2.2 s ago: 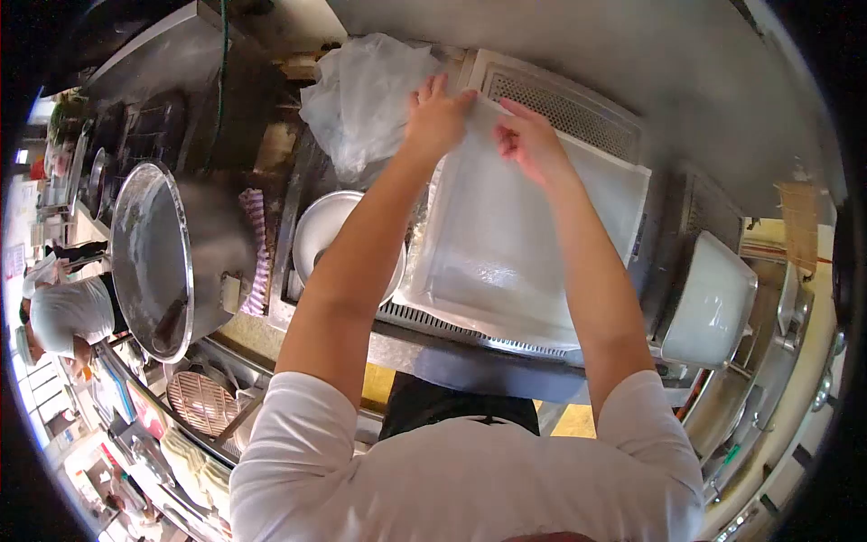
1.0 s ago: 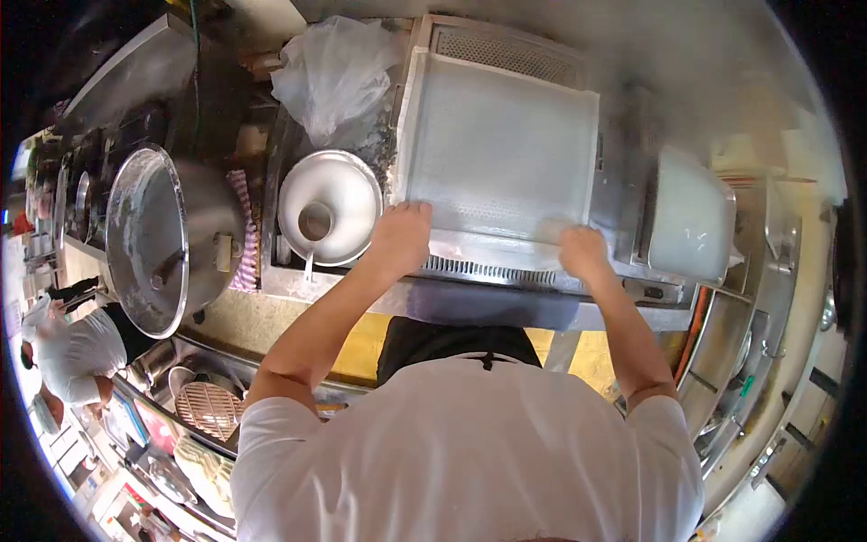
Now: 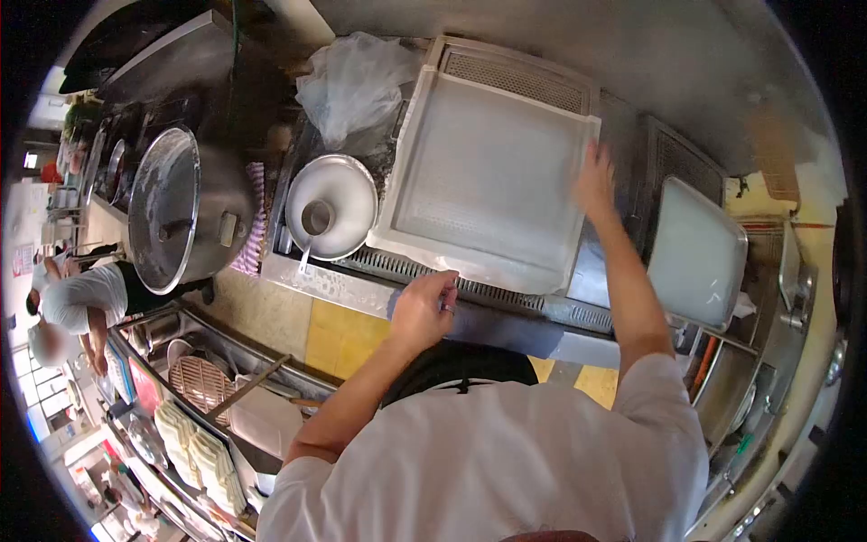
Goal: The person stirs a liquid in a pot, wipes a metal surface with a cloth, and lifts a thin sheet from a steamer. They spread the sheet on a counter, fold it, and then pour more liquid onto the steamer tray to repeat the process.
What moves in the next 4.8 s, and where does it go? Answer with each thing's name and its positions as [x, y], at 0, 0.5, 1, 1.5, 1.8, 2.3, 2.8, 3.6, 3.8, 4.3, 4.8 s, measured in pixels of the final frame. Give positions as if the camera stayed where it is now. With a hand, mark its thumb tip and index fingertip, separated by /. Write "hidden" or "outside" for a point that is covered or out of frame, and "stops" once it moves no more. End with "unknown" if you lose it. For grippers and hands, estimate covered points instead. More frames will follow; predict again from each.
long ladle with wooden handle: [172, 230] [172, 230] [172, 230] [172, 230] [172, 230] [172, 230] [165, 260] [168, 268] [173, 254] [163, 260] [167, 239]
left hand: [448, 296]/[453, 277] [370, 287]/[371, 268] [360, 311]/[359, 294] [428, 337]/[434, 319] [445, 358]/[448, 339] [321, 354]/[312, 334] [185, 354]/[175, 342] [167, 296]/[162, 287] [164, 294]/[159, 287] stops
right hand: [575, 170]/[596, 137] [510, 213]/[513, 199] [447, 226]/[457, 231] [630, 274]/[646, 269] [623, 287]/[636, 285] [341, 351]/[326, 314] [153, 283]/[137, 279] [139, 290]/[141, 284] [159, 276]/[162, 271] [141, 275]/[145, 270] [155, 254]/[158, 251]

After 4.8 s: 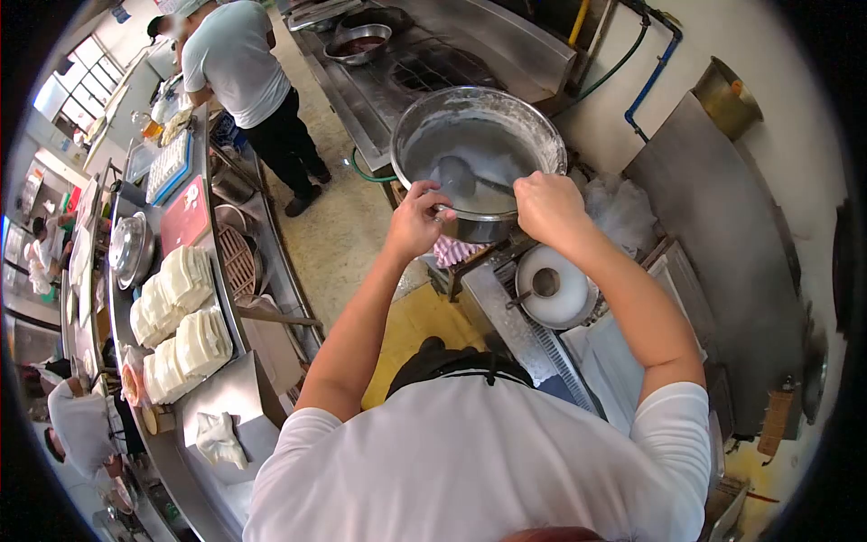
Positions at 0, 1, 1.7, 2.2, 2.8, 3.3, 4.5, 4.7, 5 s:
long ladle with wooden handle: [497, 187] [517, 181] [483, 181] [495, 173] [452, 147] [416, 133] [438, 141] stops
small steel measuring cup with handle: [545, 282] [545, 282] [545, 282] [545, 282] [545, 282] [545, 282] [495, 183] [490, 198] [461, 226]
left hand: [453, 214]/[448, 205] [445, 212]/[443, 197] [423, 138]/[423, 124] [438, 128]/[441, 115] [459, 141]/[462, 135] [427, 114]/[424, 97] [434, 124]/[430, 119] stops
right hand: [531, 203]/[528, 202] [539, 193]/[541, 192] [511, 187]/[512, 183] [517, 177]/[517, 173] [547, 178]/[561, 166] [525, 287]/[530, 300] [506, 199]/[509, 200] [496, 214]/[500, 214] [474, 237]/[473, 239]

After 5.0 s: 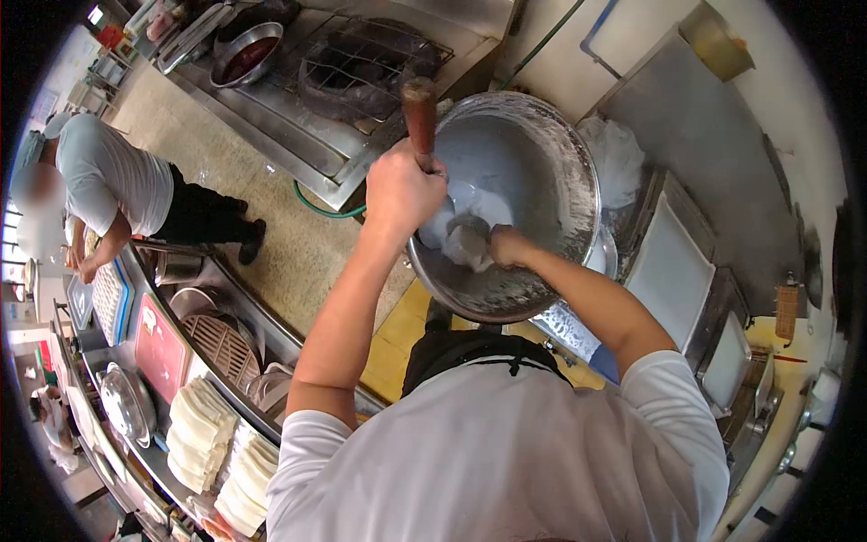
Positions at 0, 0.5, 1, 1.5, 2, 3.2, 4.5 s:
long ladle with wooden handle: [425, 163] [381, 149] [386, 137] [446, 136] [388, 143] [347, 0] [374, 174]
small steel measuring cup with handle: [467, 238] [463, 196] [488, 156] [521, 152] [554, 167] [509, 156] [543, 175]
left hand: [436, 167]/[425, 160] [386, 132]/[374, 109] [384, 88]/[388, 85] [462, 92]/[468, 87] [326, 99]/[325, 91] outside [354, 138]/[318, 123]
right hand: [491, 251]/[490, 252] [502, 212]/[497, 222] [524, 179]/[521, 187] [552, 179]/[552, 188] [580, 187]/[591, 202] [533, 173]/[540, 184] [566, 203]/[576, 216]

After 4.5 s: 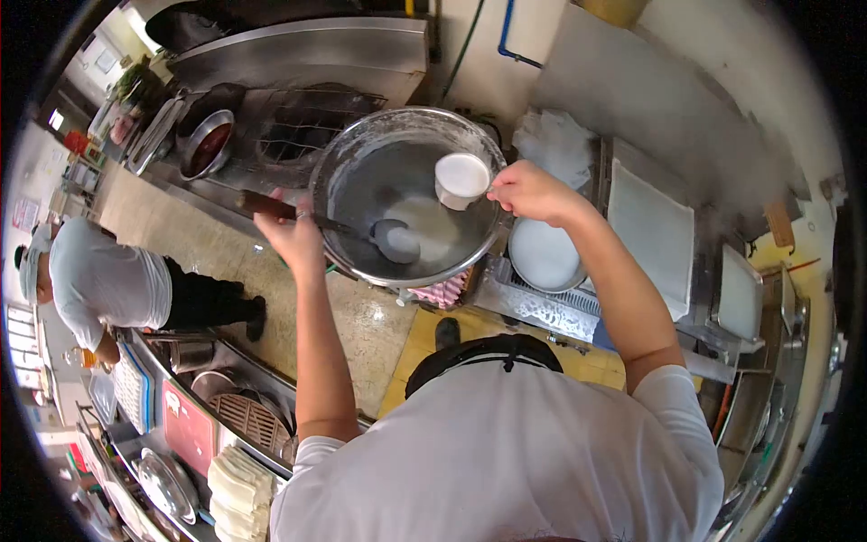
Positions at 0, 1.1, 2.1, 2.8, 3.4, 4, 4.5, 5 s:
small steel measuring cup with handle: [462, 180] [671, 247] [660, 262] [686, 221] [700, 243] [701, 257] [707, 263] [682, 243]
left hand: [302, 199]/[271, 194] [640, 290]/[640, 277] [584, 291]/[580, 278] [611, 282]/[609, 269] [653, 255]/[635, 230] [674, 236]/[663, 208] [685, 266]/[680, 233] [572, 246]/[560, 234]
right hand: [492, 197]/[504, 206] [681, 267]/[680, 272] [665, 280]/[664, 284] [684, 245]/[685, 240] [698, 274]/[699, 259] [702, 292]/[705, 270] [708, 296]/[710, 278] [693, 277]/[693, 259]

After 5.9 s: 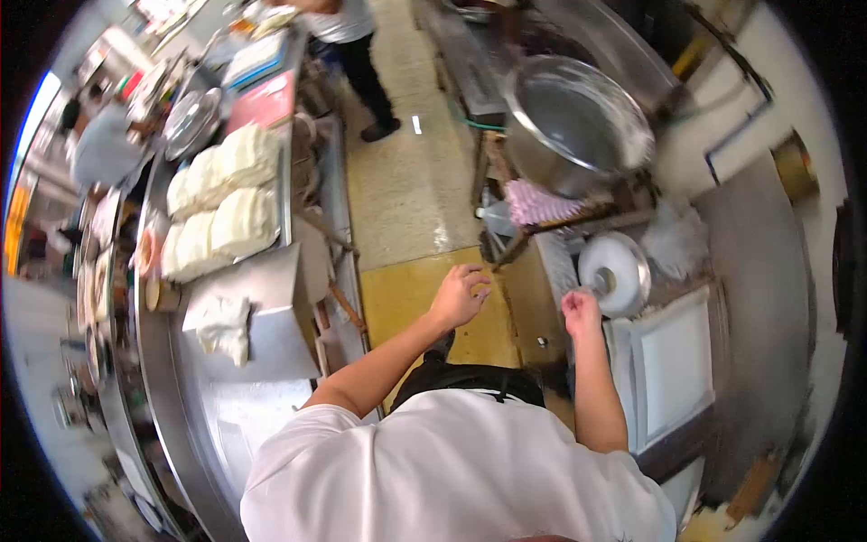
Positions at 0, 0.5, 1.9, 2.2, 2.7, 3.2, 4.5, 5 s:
steel steamer lid: [251, 318] [251, 318] [485, 223] [688, 318] [697, 396] [695, 365] [691, 360] [687, 360]
pale yellow rag: [222, 325] [222, 325] [450, 273] [704, 347] [726, 391] [720, 359] [710, 352] [710, 355]
left hand: [488, 292]/[487, 283] [268, 328]/[262, 322] [444, 372]/[449, 364] [636, 395]/[660, 393] [660, 381]/[676, 371] [656, 338]/[665, 325] [656, 326]/[665, 316] [634, 388]/[642, 375]
right hand: [572, 292]/[574, 289] [286, 307]/[283, 298] [485, 303]/[505, 293] [708, 372]/[718, 381] [725, 402]/[728, 407] [726, 371]/[727, 376] [716, 358]/[717, 365] [640, 392]/[653, 383]

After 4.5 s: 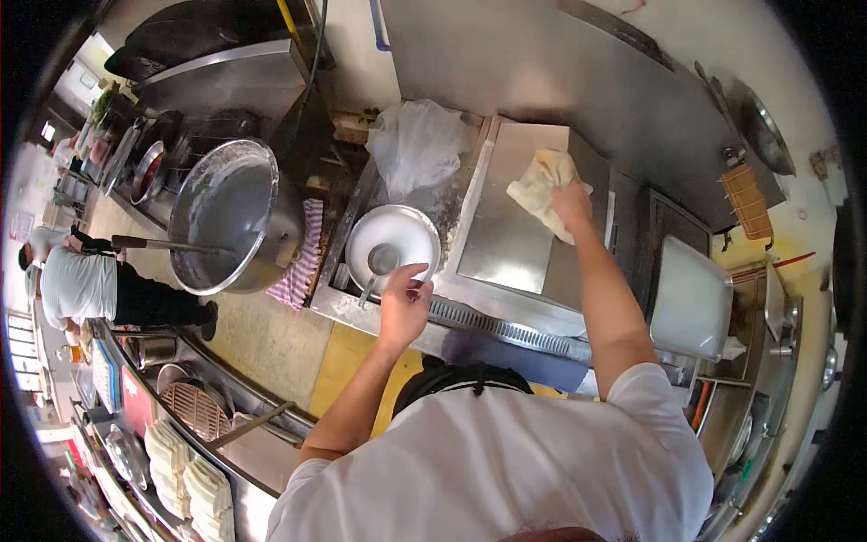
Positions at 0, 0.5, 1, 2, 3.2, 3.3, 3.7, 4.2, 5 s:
white steaming cloth: outside outside outside outside outside outside outside [588, 490] [776, 384]
left hand: [429, 284]/[426, 266] [478, 343]/[473, 324] [435, 422]/[423, 410] outside outside outside [512, 540]/[506, 535] [584, 507]/[593, 507] [779, 322]/[783, 306]
right hand: [556, 189]/[569, 186] [499, 326]/[504, 304] [447, 401]/[438, 385] outside [359, 515]/[362, 514] [369, 505]/[370, 502] [474, 466]/[475, 466] [625, 480]/[623, 468] [783, 373]/[783, 371]

